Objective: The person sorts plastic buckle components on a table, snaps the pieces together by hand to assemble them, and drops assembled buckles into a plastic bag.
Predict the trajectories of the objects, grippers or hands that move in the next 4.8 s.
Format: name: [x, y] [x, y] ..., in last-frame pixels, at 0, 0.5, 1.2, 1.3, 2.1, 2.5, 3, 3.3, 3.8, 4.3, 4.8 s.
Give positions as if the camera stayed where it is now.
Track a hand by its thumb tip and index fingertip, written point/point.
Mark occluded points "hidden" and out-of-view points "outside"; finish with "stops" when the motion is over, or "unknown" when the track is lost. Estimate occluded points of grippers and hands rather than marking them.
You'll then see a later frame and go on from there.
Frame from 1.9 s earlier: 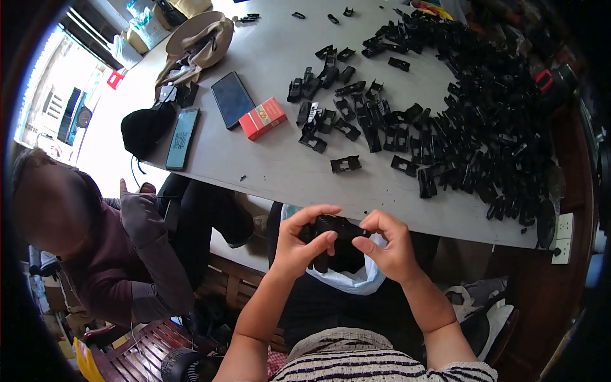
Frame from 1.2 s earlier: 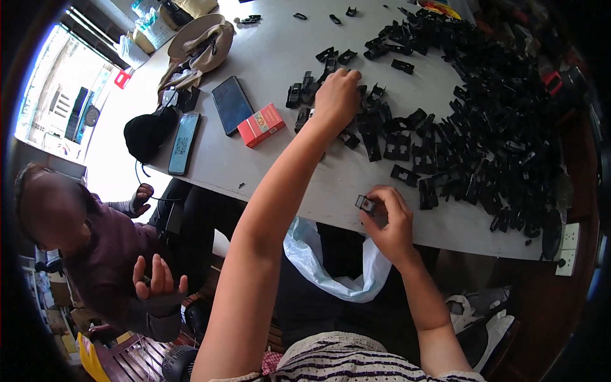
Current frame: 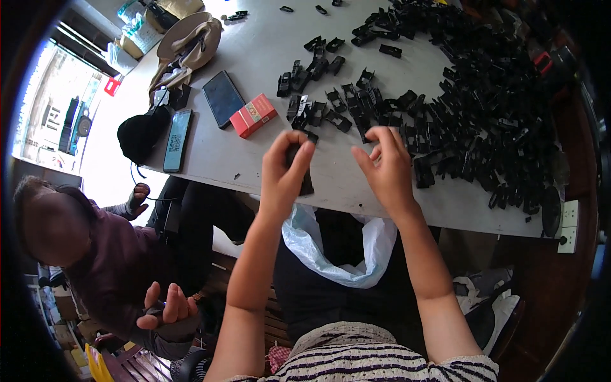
black buckle frame: [385, 146] [373, 134] [390, 176] [397, 164] [401, 150] [351, 213] [335, 263] [342, 283] hidden hidden hidden
black buckle lever: hidden hidden hidden hidden [179, 354] [201, 260] [302, 245] [312, 273] hidden hidden hidden
black buckle frame: [423, 173] [423, 173] [423, 173] [423, 173] [423, 173] [423, 173] [423, 173] [423, 173] [436, 186] [409, 176] [444, 167]
left hand: [314, 148]/[313, 139] [332, 66]/[331, 55] [364, 39]/[361, 36] [363, 35]/[359, 30] [170, 358]/[170, 351] [190, 265]/[195, 262] [293, 247]/[298, 244] [324, 284]/[320, 273] [280, 223]/[290, 236] [286, 105]/[282, 97] [110, 188]/[89, 52]
right hand: [355, 153]/[367, 140] [372, 151]/[378, 135] [388, 191]/[391, 179] [388, 186]/[390, 174] [404, 152]/[404, 141] [366, 215]/[358, 200] [349, 265]/[350, 243] [346, 288]/[351, 270] [423, 179]/[440, 174] [426, 173]/[416, 164] [442, 170]/[447, 158]

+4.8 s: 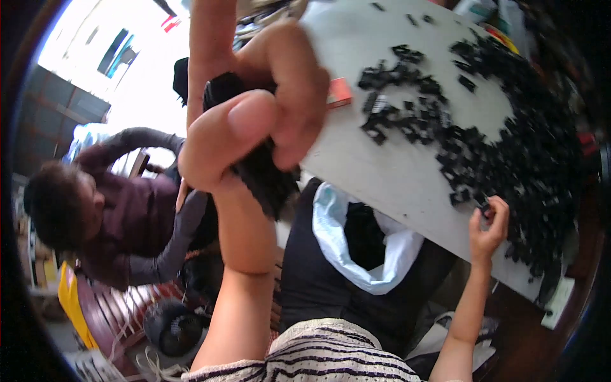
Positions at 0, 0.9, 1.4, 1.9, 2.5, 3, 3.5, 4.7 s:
black buckle frame: [485, 208] [479, 214] [484, 210] [477, 218] [498, 250] [420, 280] hidden hidden
black buckle lever: hidden [467, 67] [473, 73] [470, 72] [464, 218] [390, 254] hidden hidden
left hand: [233, 105]/outside [436, 60]/[434, 53] [468, 74]/[467, 63] [464, 75]/[461, 67] [457, 231]/[462, 209] [393, 268]/[397, 246] [372, 240]/[377, 224] [339, 257]/[338, 237]
right hand: [481, 211]/[490, 201] [457, 232]/[471, 222] [459, 224]/[469, 217] [454, 228]/[465, 221] [466, 245]/[484, 232] [397, 277]/[410, 263] [410, 258]/[417, 255] [456, 260]/[460, 257]

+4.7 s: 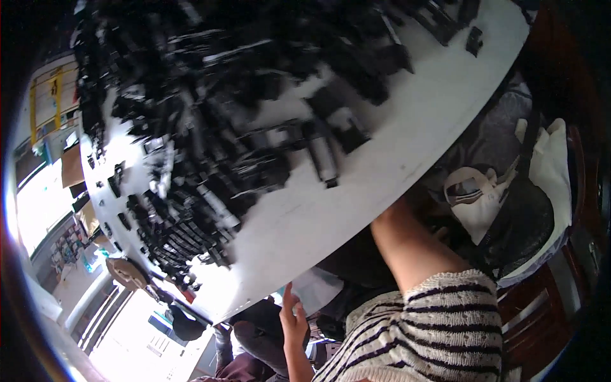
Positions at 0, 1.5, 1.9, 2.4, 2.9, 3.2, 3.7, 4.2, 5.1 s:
black buckle frame: hidden hidden hidden hidden hidden hidden hidden [208, 278] [214, 262]
left hand: [299, 302]/[288, 286] [202, 263]/[164, 270] [193, 234]/[158, 241] [171, 217]/[143, 213] [194, 224]/[159, 207] [211, 231]/[168, 207] [228, 235]/[183, 226] [228, 287]/[213, 288] [157, 238]/[148, 224]
right hand: [366, 138]/[365, 124] [202, 220]/[166, 196] [189, 226]/[149, 207] [173, 210]/[153, 201] [71, 99]/[71, 69] [100, 116]/[93, 90] [151, 229]/[132, 210] [155, 250]/[144, 243] [227, 249]/[215, 251]

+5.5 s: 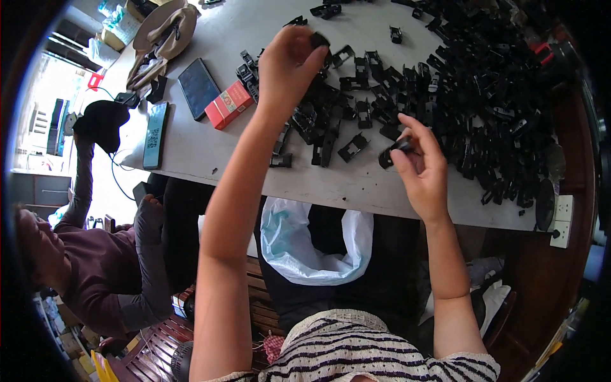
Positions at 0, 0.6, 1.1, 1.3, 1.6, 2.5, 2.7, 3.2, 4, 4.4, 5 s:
black buckle frame: [394, 153] [354, 204] hidden hidden hidden hidden hidden hidden hidden hidden hidden
black buckle lever: [320, 43] [325, 190] hidden hidden hidden hidden hidden hidden hidden hidden hidden
black buckle frame: [352, 147] [352, 147] [350, 150] [358, 153] [379, 158] [334, 220] hidden hidden hidden hidden hidden
black buckle lever: hidden hidden hidden hidden [284, 79] [305, 218] [285, 216] hidden hidden hidden hidden
black buckle frame: [322, 152] [322, 152] [322, 152] [322, 152] [322, 152] [322, 152] [322, 152] [379, 127] [312, 230] [322, 247] hidden
black buckle lever: hidden hidden hidden hidden hidden hidden hidden hidden [298, 225] [307, 237] hidden
left hand: [328, 56]/[326, 46] [336, 200]/[313, 176] [262, 121]/[264, 110] [290, 99]/[296, 90] [290, 84]/[293, 77] [313, 225]/[315, 204] [275, 192]/[278, 187] [317, 82]/[327, 71] [290, 232]/[292, 224] [294, 234]/[303, 236] [294, 136]/[290, 120]
right hand: [389, 154]/[399, 126] [345, 208]/[352, 192] [366, 156]/[355, 147] [372, 155]/[358, 145] [378, 168]/[380, 150] [332, 232]/[343, 219] [330, 178]/[332, 167] [377, 134]/[382, 125] [312, 237]/[313, 214] [322, 255]/[320, 234] [329, 141]/[340, 123]

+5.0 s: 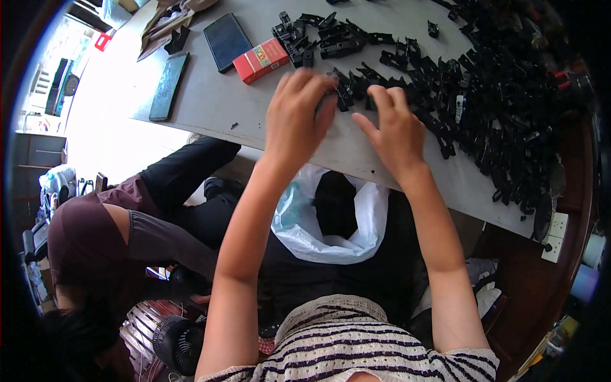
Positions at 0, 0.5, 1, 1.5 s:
black buckle frame: hidden [390, 115] [399, 107] [402, 128]
black buckle lever: hidden hidden [326, 17] [376, 116]
left hand: [332, 102]/[331, 84] [355, 53]/[352, 38] [352, 7]/[334, 19] [388, 121]/[380, 108]
right hand: [362, 114]/[375, 99] [391, 131]/[392, 117] [419, 108]/[405, 100] [404, 127]/[400, 117]

